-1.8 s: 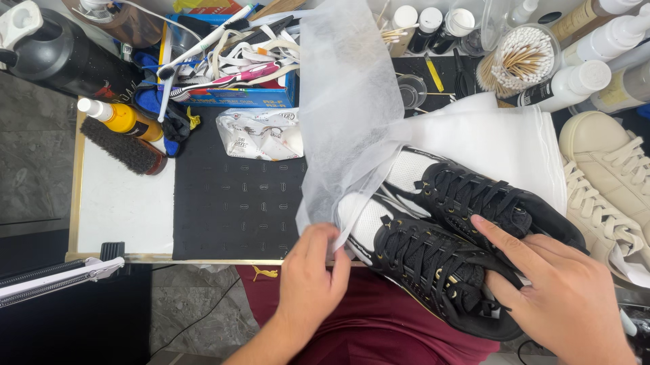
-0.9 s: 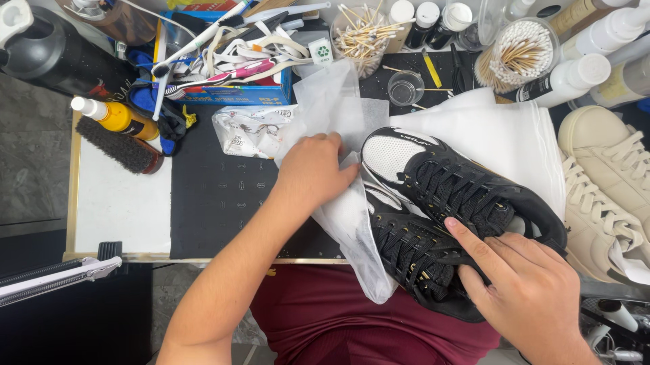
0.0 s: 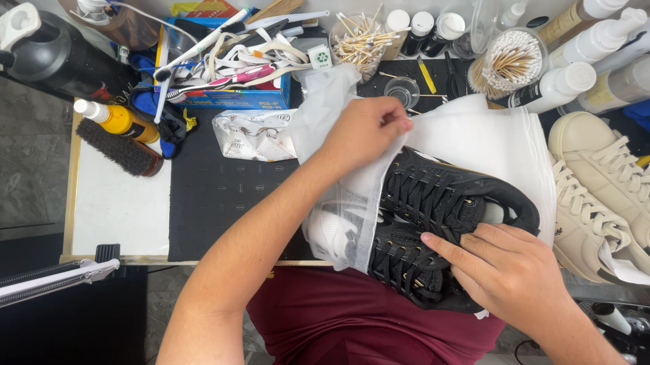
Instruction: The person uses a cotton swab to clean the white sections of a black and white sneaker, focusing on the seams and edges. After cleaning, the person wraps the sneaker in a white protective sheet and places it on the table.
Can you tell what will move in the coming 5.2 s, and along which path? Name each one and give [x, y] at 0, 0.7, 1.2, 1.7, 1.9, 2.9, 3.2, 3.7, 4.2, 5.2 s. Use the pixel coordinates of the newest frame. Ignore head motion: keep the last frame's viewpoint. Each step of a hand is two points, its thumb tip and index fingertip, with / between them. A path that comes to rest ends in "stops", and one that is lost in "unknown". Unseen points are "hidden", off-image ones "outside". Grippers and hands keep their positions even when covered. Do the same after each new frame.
pair of black and white sneakers: [427, 228] [388, 218] [371, 185] [415, 160] [416, 161] [388, 174] [360, 170] [340, 165] [319, 180] [296, 178]
translucent white drawstring shoe bag: [340, 177] [317, 168] [307, 126] [372, 117] [377, 117] [348, 121] [330, 145] [312, 129] [301, 155] [288, 142]
left hand: [405, 125]/[397, 124] [333, 279]/[275, 262] [309, 232]/[302, 233] [341, 194]/[312, 150] [343, 174]/[306, 137] [345, 232]/[313, 208] [338, 264]/[325, 254] [363, 250]/[340, 215] [404, 237]/[389, 225] [401, 212]/[389, 179]
right hand: [460, 266]/[426, 232] [452, 247]/[441, 201] [431, 220]/[434, 182] [439, 197]/[440, 171] [429, 185]/[429, 161] [428, 216]/[427, 209] [414, 217]/[419, 183] [386, 228]/[386, 199] [364, 238]/[368, 232] [360, 229]/[365, 201]

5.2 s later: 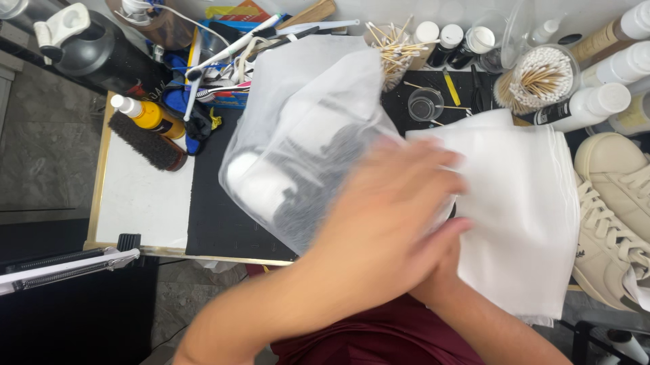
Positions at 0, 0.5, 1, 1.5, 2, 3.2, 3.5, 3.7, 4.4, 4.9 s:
pair of black and white sneakers: [320, 182] [353, 168] [405, 154] [422, 145] [379, 160] [457, 117] [380, 153] [338, 159] [303, 212] [304, 213]
translucent white drawstring shoe bag: [315, 147] [347, 153] [408, 150] [430, 157] [374, 155] [455, 156] [388, 165] [345, 177] [350, 226] [355, 226]
left hand: [427, 224]/[417, 191] [356, 295]/[327, 269] [366, 286]/[331, 261] [322, 253]/[321, 247] [363, 293]/[351, 281] [342, 283]/[338, 264] [399, 314]/[390, 313] [388, 336]/[383, 329] [344, 304]/[337, 285] [338, 228]/[330, 204]
right hand: [380, 238]/[387, 210] [400, 233]/[402, 217] [399, 195]/[394, 178] [410, 207]/[406, 188] [390, 201]/[389, 180] [416, 212]/[425, 181] [403, 211]/[412, 177] [388, 208]/[394, 172] [323, 239]/[294, 221] [424, 276]/[394, 264]

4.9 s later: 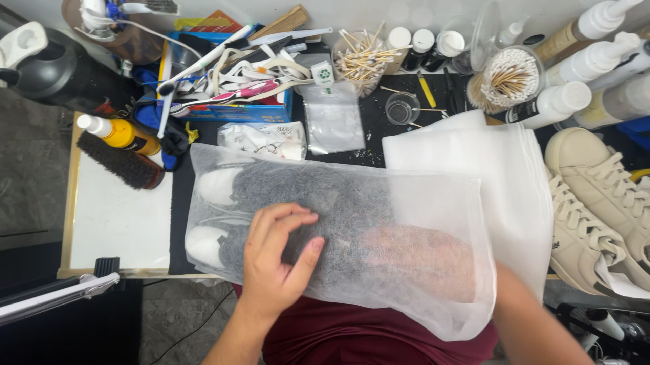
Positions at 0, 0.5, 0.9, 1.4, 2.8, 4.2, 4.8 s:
pair of black and white sneakers: [295, 218] [295, 218] [295, 218] [295, 218] [295, 218] [287, 204] [283, 205]
translucent white drawstring shoe bag: [340, 233] [342, 236] [337, 230] [338, 229] [275, 221] [275, 211] [270, 212]
left hand: [323, 237]/[313, 214] [451, 178]/[438, 148] [458, 145]/[439, 136] [450, 145]/[433, 159] [396, 252]/[399, 228] [328, 305]/[324, 276] [295, 282]/[311, 265]
right hand: [411, 275]/[381, 266] [466, 156]/[459, 156] [460, 121]/[456, 123] [458, 111]/[453, 115] [538, 22]/[524, 46] [325, 254]/[299, 249] [320, 264]/[299, 268]

